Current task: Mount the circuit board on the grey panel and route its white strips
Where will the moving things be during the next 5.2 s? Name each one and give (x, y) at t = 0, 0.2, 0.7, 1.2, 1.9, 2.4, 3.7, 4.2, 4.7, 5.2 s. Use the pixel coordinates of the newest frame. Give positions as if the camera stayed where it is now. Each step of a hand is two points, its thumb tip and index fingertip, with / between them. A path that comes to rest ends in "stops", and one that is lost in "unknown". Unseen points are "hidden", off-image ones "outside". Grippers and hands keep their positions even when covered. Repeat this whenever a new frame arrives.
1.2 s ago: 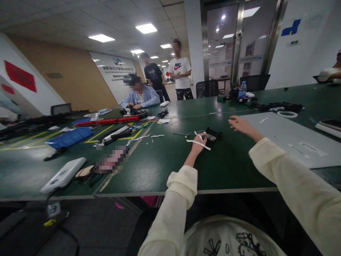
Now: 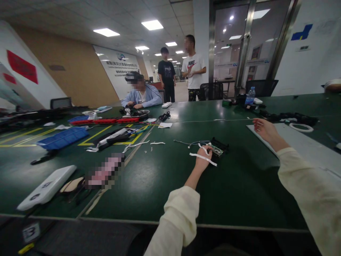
grey flat panel: (306, 151) (306, 151) (306, 151) (306, 151) (302, 156) (297, 157) (275, 163) (262, 165) (252, 170) (248, 172)
circuit board in black bracket: (217, 149) (217, 149) (218, 149) (213, 149) (215, 149) (215, 150) (213, 141) (214, 142) (214, 143) (213, 148)
long white tape strip: (204, 158) (205, 157) (196, 162) (199, 163) (198, 162) (200, 162) (201, 162) (201, 162) (203, 163) (205, 164)
white tape strip: (253, 120) (220, 137) (200, 161) (200, 158) (204, 161) (206, 161) (207, 159) (207, 159) (209, 160) (209, 161)
left hand: (210, 152)/(213, 151) (211, 152)/(214, 151) (213, 153)/(216, 150) (211, 152)/(213, 150) (216, 155)/(210, 145) (222, 160)/(210, 143) (218, 151)/(205, 136) (218, 151)/(205, 136) (217, 154)/(206, 139) (218, 157)/(204, 142)
right hand: (258, 121)/(255, 122) (227, 138)/(224, 135) (203, 164)/(200, 156) (213, 154)/(214, 143) (262, 147)/(268, 145) (251, 150)/(258, 145) (230, 165)/(232, 152) (224, 182)/(221, 164) (223, 201)/(214, 178) (224, 211)/(211, 187)

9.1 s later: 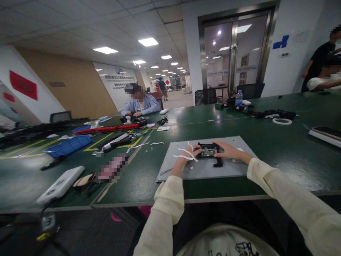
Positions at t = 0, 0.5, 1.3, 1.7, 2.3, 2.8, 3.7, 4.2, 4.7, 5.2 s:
left hand: (201, 150)/(201, 148) (202, 152)/(201, 147) (205, 154)/(198, 140) (206, 156)/(195, 134) (204, 155)/(194, 133) (203, 154)/(197, 134) (203, 156)/(196, 134) (203, 153)/(196, 134) (199, 150)/(194, 134) (197, 144)/(190, 134)
right hand: (215, 156)/(212, 142) (216, 155)/(212, 142) (215, 157)/(212, 143) (214, 144)/(211, 139) (197, 152)/(199, 154) (198, 155)/(198, 156) (197, 155)/(198, 152) (197, 155)/(191, 150) (197, 155)/(193, 152) (195, 159)/(195, 154)

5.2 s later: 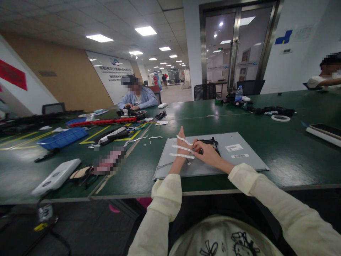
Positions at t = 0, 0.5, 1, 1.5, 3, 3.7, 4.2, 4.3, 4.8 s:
long white tape strip: (182, 156) (181, 155) (183, 155) (197, 147) stops
white tape strip: (184, 140) (183, 140) (185, 139) (200, 134) (206, 141) stops
white tape strip: (184, 148) (196, 137) (211, 133) (214, 139) stops
left hand: (195, 139)/(188, 129) (194, 139)/(181, 129) (196, 138)/(185, 127) (208, 137)/(205, 128) (210, 140)/(209, 140) stops
right hand: (194, 153)/(194, 149) (205, 137)/(205, 134) (216, 137)/(214, 135) (218, 141)/(215, 141) (218, 144)/(217, 144) (219, 144)/(218, 145) (219, 146)/(218, 145) stops

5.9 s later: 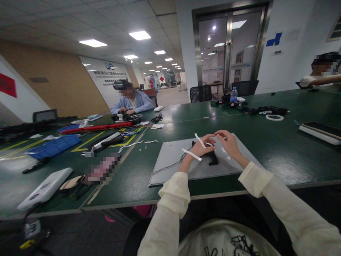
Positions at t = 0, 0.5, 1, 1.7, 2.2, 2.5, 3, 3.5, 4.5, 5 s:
long white tape strip: (192, 154) (194, 157) (197, 159) (188, 160) (193, 167) (196, 167) (198, 168) (199, 167) (194, 169) (194, 166)
white tape strip: (200, 140) (202, 142) (210, 148) (215, 144) (213, 154) (214, 154) (214, 155) (215, 156) hidden hidden
left hand: (216, 150)/(216, 138) (215, 150)/(209, 128) (221, 164)/(223, 147) (215, 151)/(216, 147) (207, 154)/(209, 154) (209, 155)/(210, 155) (210, 156)/(210, 155) (209, 157)/(210, 155) (204, 155)/(206, 155) (202, 153)/(203, 153)
right hand: (219, 136)/(216, 135) (213, 139)/(211, 137) (211, 144)/(206, 138) (219, 138)/(219, 139) (220, 151)/(220, 150) (222, 152)/(220, 150) (219, 154)/(219, 151) (220, 155)/(221, 151) (208, 164)/(207, 164) (202, 168)/(203, 166)

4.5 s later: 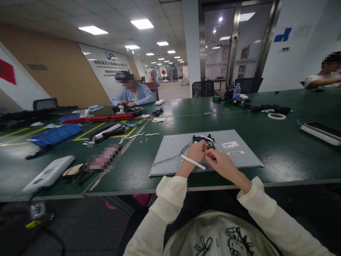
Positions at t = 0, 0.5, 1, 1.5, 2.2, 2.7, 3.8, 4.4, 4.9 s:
long white tape strip: (193, 162) (193, 159) (187, 127) (186, 141) (184, 139) (185, 149) stops
left hand: (204, 150)/(205, 149) (202, 147)/(203, 147) (186, 154)/(180, 145) (184, 158)/(180, 152) (180, 158)/(184, 152) (179, 157)/(185, 153) (182, 152)/(184, 146) (183, 150)/(183, 150) (187, 153)/(183, 147)
right hand: (208, 158)/(206, 158) (201, 161)/(203, 159) (194, 134)/(194, 133) (192, 145)/(190, 144) (190, 146)/(186, 143) (190, 153)/(186, 152) (189, 154)/(184, 155) (188, 155)/(185, 158) (191, 159)/(188, 163)

